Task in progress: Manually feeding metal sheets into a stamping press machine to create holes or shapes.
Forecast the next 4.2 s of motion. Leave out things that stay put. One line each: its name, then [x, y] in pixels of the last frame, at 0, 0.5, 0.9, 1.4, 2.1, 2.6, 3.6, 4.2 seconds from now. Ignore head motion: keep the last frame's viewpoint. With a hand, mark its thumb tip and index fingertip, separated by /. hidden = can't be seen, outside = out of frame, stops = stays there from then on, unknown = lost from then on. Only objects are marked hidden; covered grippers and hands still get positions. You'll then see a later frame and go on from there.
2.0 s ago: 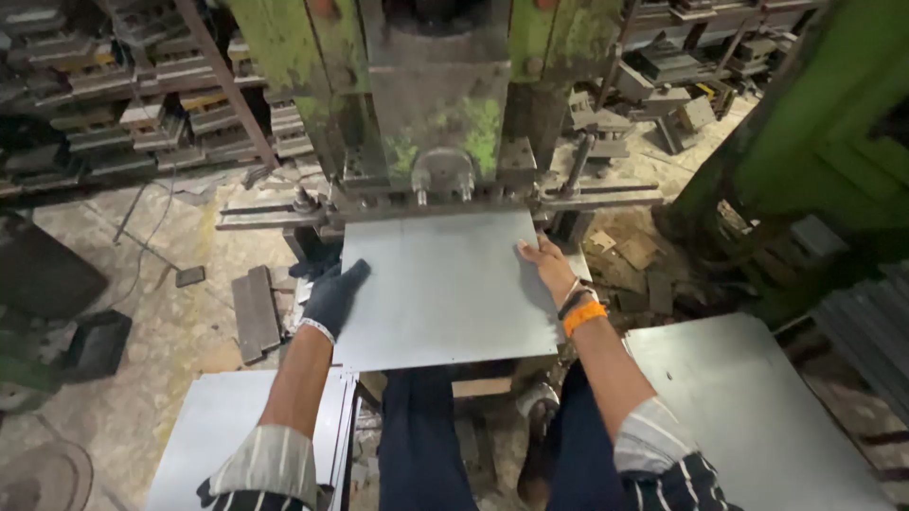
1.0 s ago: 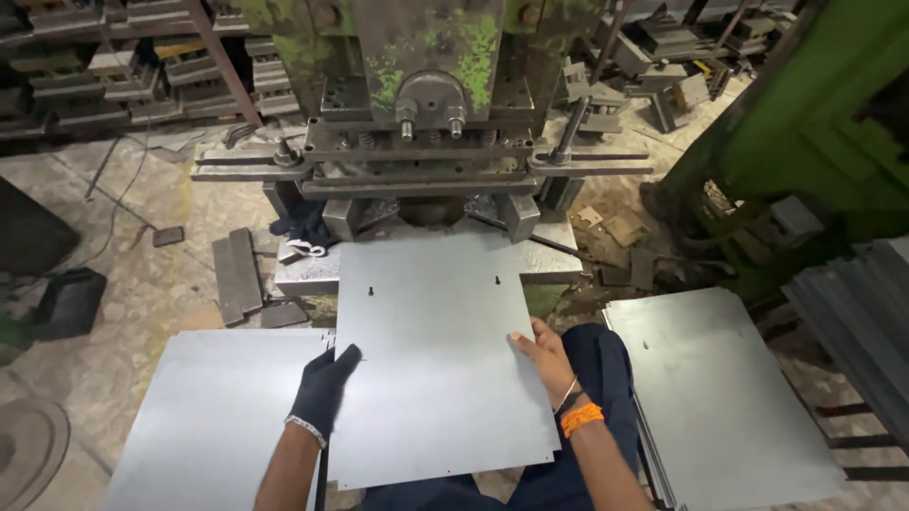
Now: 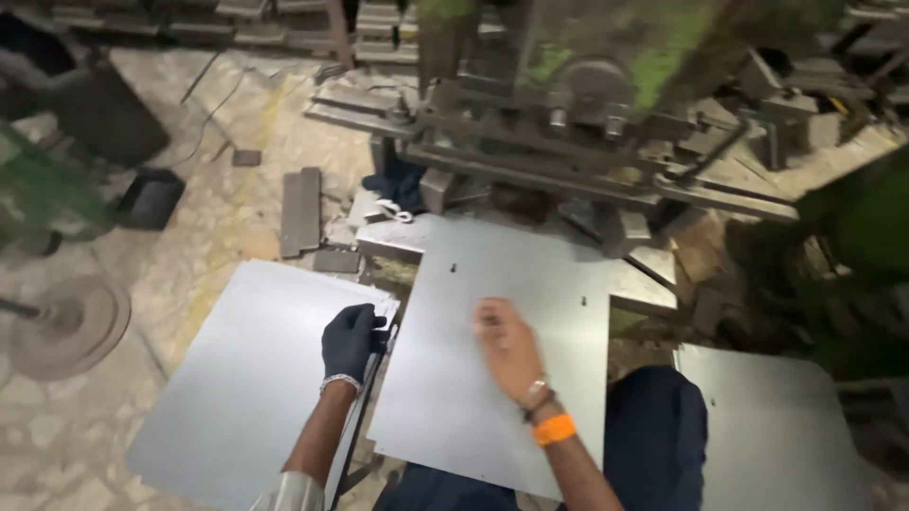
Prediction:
notched grey metal sheet: [259, 383] [268, 385] [231, 380] [351, 336] [544, 260] [554, 224] [550, 218] [538, 233]
left hand: [373, 310]/[371, 310] [245, 315]/[183, 316] [150, 298]/[124, 324] [229, 286]/[239, 279] [425, 239]/[426, 227] [480, 195]/[463, 192] [492, 184]/[462, 184] [482, 189]/[450, 187]
right hand: [479, 328]/[478, 309] [347, 353]/[335, 341] [352, 346]/[341, 318] [455, 344]/[474, 332] [641, 268]/[643, 254] [639, 223]/[643, 220] [633, 215]/[637, 216] [626, 223]/[629, 225]

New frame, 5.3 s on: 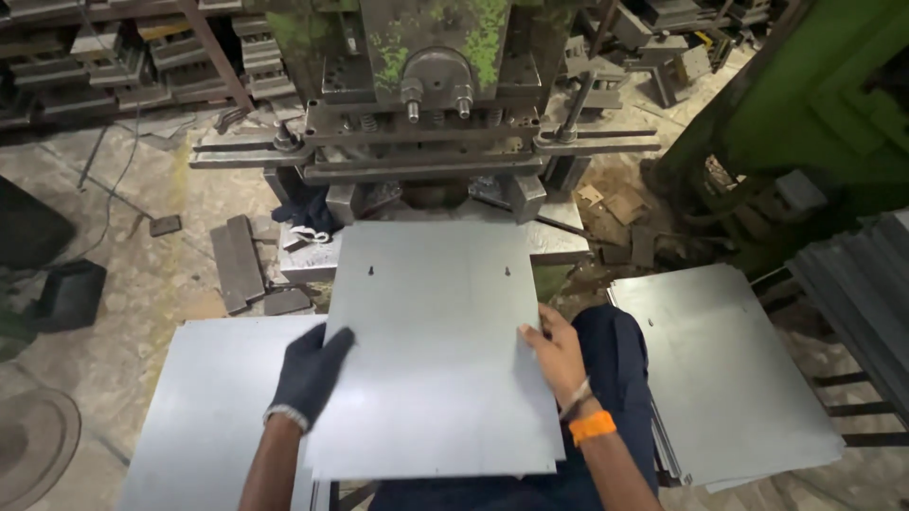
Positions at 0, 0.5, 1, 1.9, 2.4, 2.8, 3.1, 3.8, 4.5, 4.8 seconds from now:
notched grey metal sheet: [436, 341] [437, 339] [420, 360] stops
notched grey metal sheet: [216, 419] [216, 419] [216, 419] [224, 436] [206, 359] [387, 310] [426, 271] [415, 215] stops
left hand: [350, 336]/[345, 331] [367, 329]/[342, 323] [287, 341]/[294, 344] [106, 413]/[91, 444] [35, 349]/[55, 373] [253, 327]/[270, 309] [335, 279]/[326, 259] [335, 193]/[323, 196] [330, 192]/[320, 193] [336, 186]/[322, 186]
right hand: [525, 332]/[528, 307] [516, 322]/[523, 320] [337, 345]/[331, 318] [259, 399]/[262, 379] [301, 331]/[294, 323] [468, 295]/[468, 272] [502, 253]/[508, 230] [490, 188]/[492, 184] [490, 185]/[498, 189] [491, 186]/[497, 192]

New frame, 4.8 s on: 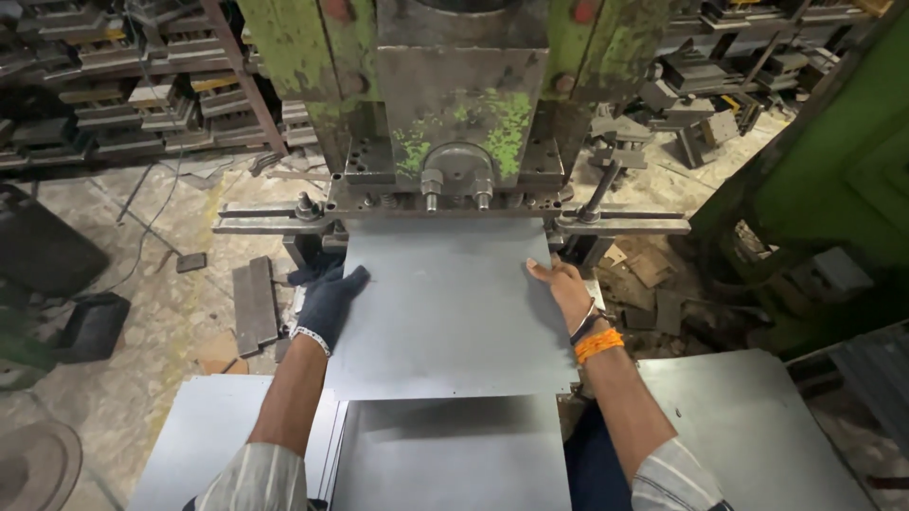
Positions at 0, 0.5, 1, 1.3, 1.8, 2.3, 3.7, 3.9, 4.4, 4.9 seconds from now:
notched grey metal sheet: [449, 291] [444, 296] [445, 365] [446, 443] [445, 421] stops
notched grey metal sheet: [220, 440] [220, 440] [220, 440] [220, 440] [220, 440] [220, 440] [202, 507] [187, 506] [223, 434] [455, 370]
left hand: [375, 268]/[361, 264] [380, 267]/[368, 268] [356, 354]/[338, 337] [346, 441]/[343, 415] [278, 386]/[261, 381] [256, 418]/[240, 404] [141, 448]/[89, 484] [108, 469]/outside [98, 407]/[109, 425] [376, 391]/[360, 356]
right hand: [531, 269]/[536, 274] [529, 267]/[533, 269] [538, 350]/[552, 330] [537, 435]/[534, 402] [510, 390]/[503, 376] [281, 447]/[275, 429] [285, 493]/[286, 479] [288, 484]/[291, 462] [304, 402]/[311, 390] [557, 359]/[557, 338]

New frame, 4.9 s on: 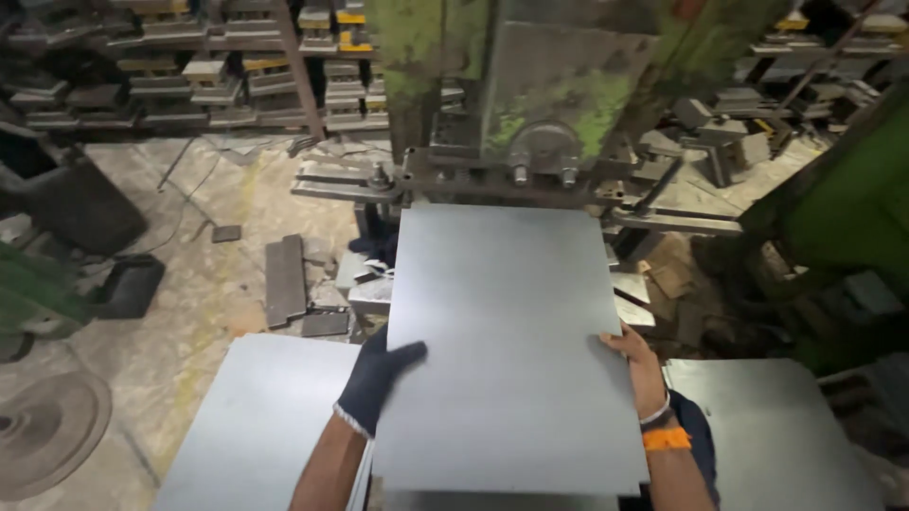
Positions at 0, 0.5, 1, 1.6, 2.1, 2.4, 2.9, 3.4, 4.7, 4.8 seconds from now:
notched grey metal sheet: [504, 341] [509, 319] [498, 276] [489, 274] [489, 269] [489, 273] [485, 280] [486, 401] [487, 376] [487, 376]
left hand: [432, 353]/[411, 321] [413, 314]/[416, 306] [406, 266]/[406, 252] [421, 251]/[408, 249] [429, 250]/[407, 249] [425, 252]/[410, 253] [430, 256]/[411, 256] [401, 411]/[388, 385] [241, 383]/[190, 384] [239, 375]/[193, 386]
right hand: [602, 339]/[600, 321] [598, 312]/[602, 320] [572, 263]/[578, 254] [574, 259]/[578, 251] [566, 256]/[570, 255] [563, 257]/[568, 256] [562, 265]/[565, 254] [577, 421]/[582, 384] [319, 425]/[322, 407] [315, 429]/[320, 411]

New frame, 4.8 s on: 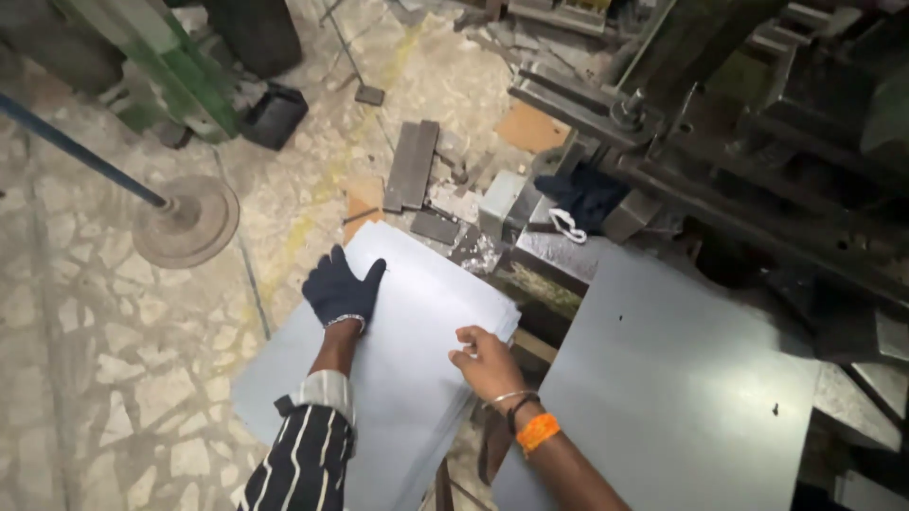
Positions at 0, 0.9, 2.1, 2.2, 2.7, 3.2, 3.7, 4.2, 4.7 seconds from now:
notched grey metal sheet: [376, 369] [376, 333] [779, 402] [785, 388] [790, 298] [796, 286] [804, 295] [764, 290] [712, 453]
left hand: [385, 261]/[337, 250] [343, 257]/[302, 277] [624, 338]/[619, 292] [640, 323]/[631, 288] [666, 220]/[648, 198] [672, 216]/[641, 197] [677, 223]/[653, 206] [663, 224]/[640, 205] [586, 392]/[582, 338]
right hand: [452, 357]/[457, 337] [453, 374]/[457, 351] outside/[895, 412] outside/[891, 397] [883, 313]/[882, 297] [882, 310]/[890, 308] [887, 304]/[884, 295] [857, 308]/[862, 291] [798, 498]/[806, 454]

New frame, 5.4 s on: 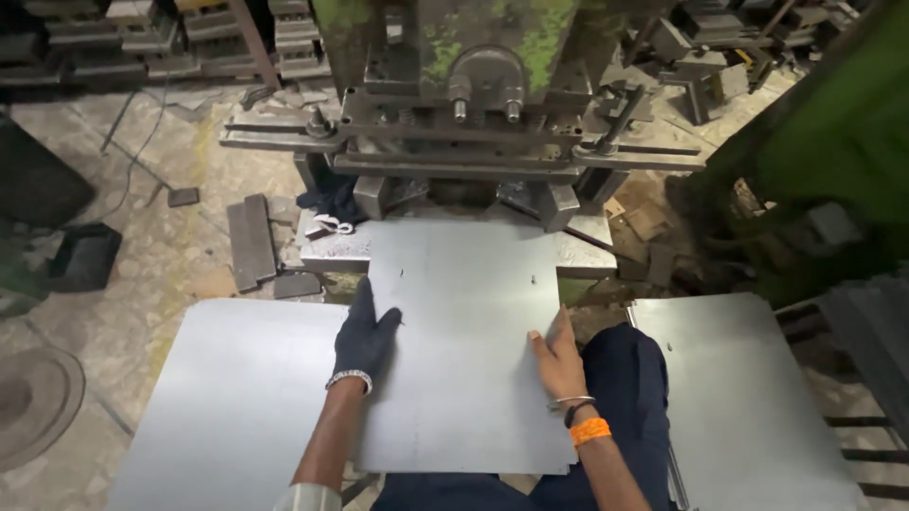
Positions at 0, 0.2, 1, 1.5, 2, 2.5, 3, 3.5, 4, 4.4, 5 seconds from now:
notched grey metal sheet: [230, 409] [230, 409] [230, 409] [230, 409] [230, 409] [230, 409] [154, 411] [141, 392] [47, 370] [400, 328] [488, 258]
left hand: [398, 309]/[367, 278] [389, 309]/[363, 280] [173, 368]/[124, 399] [216, 357]/[165, 347] [157, 377]/[134, 393] [142, 381]/[139, 404] [151, 390]/[144, 415] [146, 365]/[132, 399] [41, 343]/[61, 376] [275, 345]/[277, 323] [386, 257]/[372, 237]
right hand: [534, 326]/[562, 301] [530, 333]/[562, 308] [295, 385]/[279, 352] [303, 388]/[290, 365] [333, 437]/[330, 401] [339, 432]/[334, 409] [338, 461]/[338, 410] [327, 461]/[332, 409] [279, 329]/[312, 274] [515, 307]/[518, 277] [581, 253]/[578, 236]

